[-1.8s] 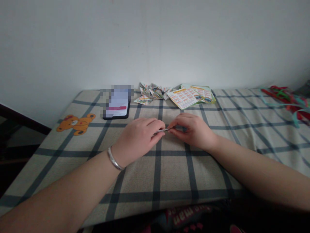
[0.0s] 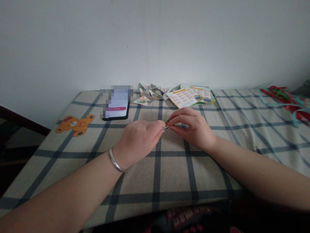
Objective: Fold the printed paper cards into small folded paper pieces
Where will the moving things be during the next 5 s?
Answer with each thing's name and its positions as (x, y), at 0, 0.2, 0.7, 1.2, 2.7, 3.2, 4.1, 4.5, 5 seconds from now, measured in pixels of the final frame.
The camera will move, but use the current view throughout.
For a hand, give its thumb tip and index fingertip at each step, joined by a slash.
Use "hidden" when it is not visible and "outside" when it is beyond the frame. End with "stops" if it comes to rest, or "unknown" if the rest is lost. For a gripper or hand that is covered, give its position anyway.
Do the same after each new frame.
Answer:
folded printed paper piece: (165, 127) (165, 128) (165, 130) (163, 131) (165, 130) (160, 128) (161, 123) (163, 120) (165, 119)
left hand: (161, 130)/(160, 128) (161, 130)/(160, 129) (163, 132)/(163, 130) (162, 130)/(163, 132) (162, 130)/(163, 130) (162, 130)/(162, 129) (160, 127)/(153, 131) (158, 125)/(153, 129) (158, 124)/(154, 129)
right hand: (170, 127)/(169, 128) (170, 127)/(170, 127) (170, 129)/(168, 130) (169, 130)/(170, 131) (169, 130)/(169, 128) (171, 130)/(170, 129) (173, 124)/(175, 126) (175, 121)/(176, 124) (175, 120)/(177, 124)

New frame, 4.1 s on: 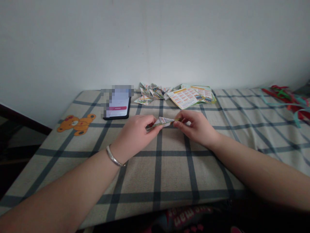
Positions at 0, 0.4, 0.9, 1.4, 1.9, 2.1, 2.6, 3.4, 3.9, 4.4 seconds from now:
folded printed paper piece: (162, 122) (164, 120) (166, 118) (161, 128) (161, 129) (160, 129) (160, 130) (159, 130) (160, 134) (160, 136)
left hand: (161, 126)/(154, 130) (159, 124)/(154, 128) (159, 123)/(155, 128) (164, 128)/(164, 131) (163, 129)/(164, 131) (162, 129)/(163, 132) (164, 130)/(163, 133) (165, 130)/(165, 133) (165, 131)/(165, 135) (165, 131)/(164, 136)
right hand: (174, 123)/(176, 126) (175, 120)/(177, 124) (175, 119)/(178, 123) (171, 130)/(171, 130) (171, 130)/(172, 130) (171, 129)/(171, 132) (171, 130)/(170, 131) (171, 132)/(171, 132) (171, 135)/(171, 134) (173, 136)/(172, 134)

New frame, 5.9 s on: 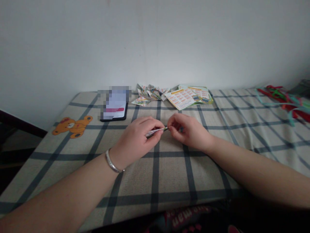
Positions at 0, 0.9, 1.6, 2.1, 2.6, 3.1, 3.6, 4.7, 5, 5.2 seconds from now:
folded printed paper piece: (155, 131) (163, 139) (164, 128) (161, 124) (157, 128) (156, 128) (156, 130) stops
left hand: (160, 131)/(162, 130) (157, 133)/(168, 133) (153, 126)/(156, 127) (151, 124)/(153, 124) (158, 129)/(159, 128) (160, 130)/(160, 129) (160, 132)/(161, 131) stops
right hand: (171, 130)/(169, 129) (170, 123)/(169, 123) (173, 122)/(168, 121) (173, 129)/(170, 127) (169, 130)/(169, 130) (168, 129)/(170, 130) (167, 131)/(168, 131) (166, 134)/(167, 134) (167, 131)/(169, 134) (166, 131)/(170, 133)

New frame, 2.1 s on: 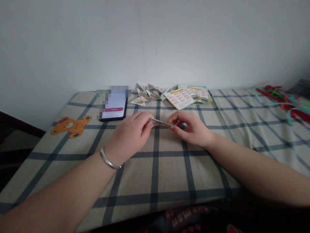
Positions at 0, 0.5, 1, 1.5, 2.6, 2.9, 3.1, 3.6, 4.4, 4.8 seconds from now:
folded printed paper piece: (161, 123) (156, 127) (155, 128) stops
left hand: (150, 123)/(152, 124) (157, 128)/(158, 127) (159, 129)/(159, 128) (159, 131)/(161, 131) (158, 133)/(160, 133) stops
right hand: (172, 128)/(169, 127) (169, 129)/(169, 129) (167, 129)/(170, 129) (167, 130)/(167, 131) (165, 133)/(167, 133) (166, 130)/(168, 133) (166, 130)/(169, 132) (165, 133)/(166, 132) stops

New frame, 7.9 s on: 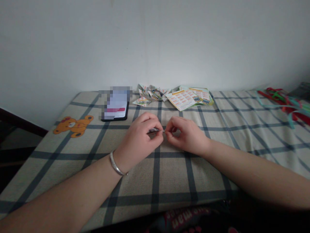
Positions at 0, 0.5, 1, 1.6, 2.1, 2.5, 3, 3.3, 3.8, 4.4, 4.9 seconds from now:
folded printed paper piece: (155, 130) (155, 129) (160, 126) (161, 128) (162, 128) (162, 127) (162, 126) (165, 127) (164, 127) (164, 129) (161, 131)
left hand: (159, 131)/(161, 133) (158, 129)/(162, 132) (156, 122)/(160, 120) (156, 121)/(160, 120) (158, 126)/(163, 121) (164, 135)/(162, 122) (164, 134)/(163, 124) (164, 132)/(164, 123) (163, 129)/(164, 122) (161, 129)/(163, 120) (158, 128)/(162, 123)
right hand: (167, 135)/(169, 135) (169, 133)/(170, 133) (172, 126)/(175, 125) (167, 128)/(167, 125) (167, 129)/(166, 127) (165, 130)/(166, 127) (165, 131)/(164, 126) (168, 129)/(167, 123) (169, 128)/(166, 123) (168, 128)/(167, 127) (170, 129)/(165, 127)

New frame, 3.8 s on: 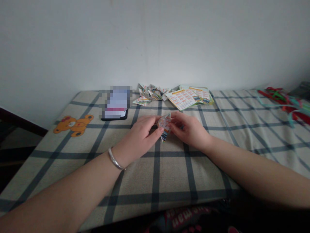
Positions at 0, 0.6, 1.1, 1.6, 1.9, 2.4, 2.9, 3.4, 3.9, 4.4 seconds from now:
folded printed paper piece: (164, 126) (163, 128) (161, 130) (162, 131) (162, 132) (162, 133) (162, 133) stops
left hand: (162, 128)/(164, 121) (161, 128)/(163, 119) (158, 127)/(162, 122) (159, 129)/(165, 125) (158, 130)/(164, 127) (157, 130)/(163, 127) (158, 132)/(163, 129) (159, 131)/(161, 126) (158, 130)/(163, 125) (162, 132)/(164, 123)
right hand: (169, 127)/(166, 122) (168, 128)/(167, 126) (170, 128)/(165, 126) (171, 130)/(169, 129) (171, 131)/(167, 129) (170, 132)/(167, 132) (169, 134)/(168, 134) (171, 131)/(169, 132) (172, 130)/(170, 130) (171, 128)/(172, 130)

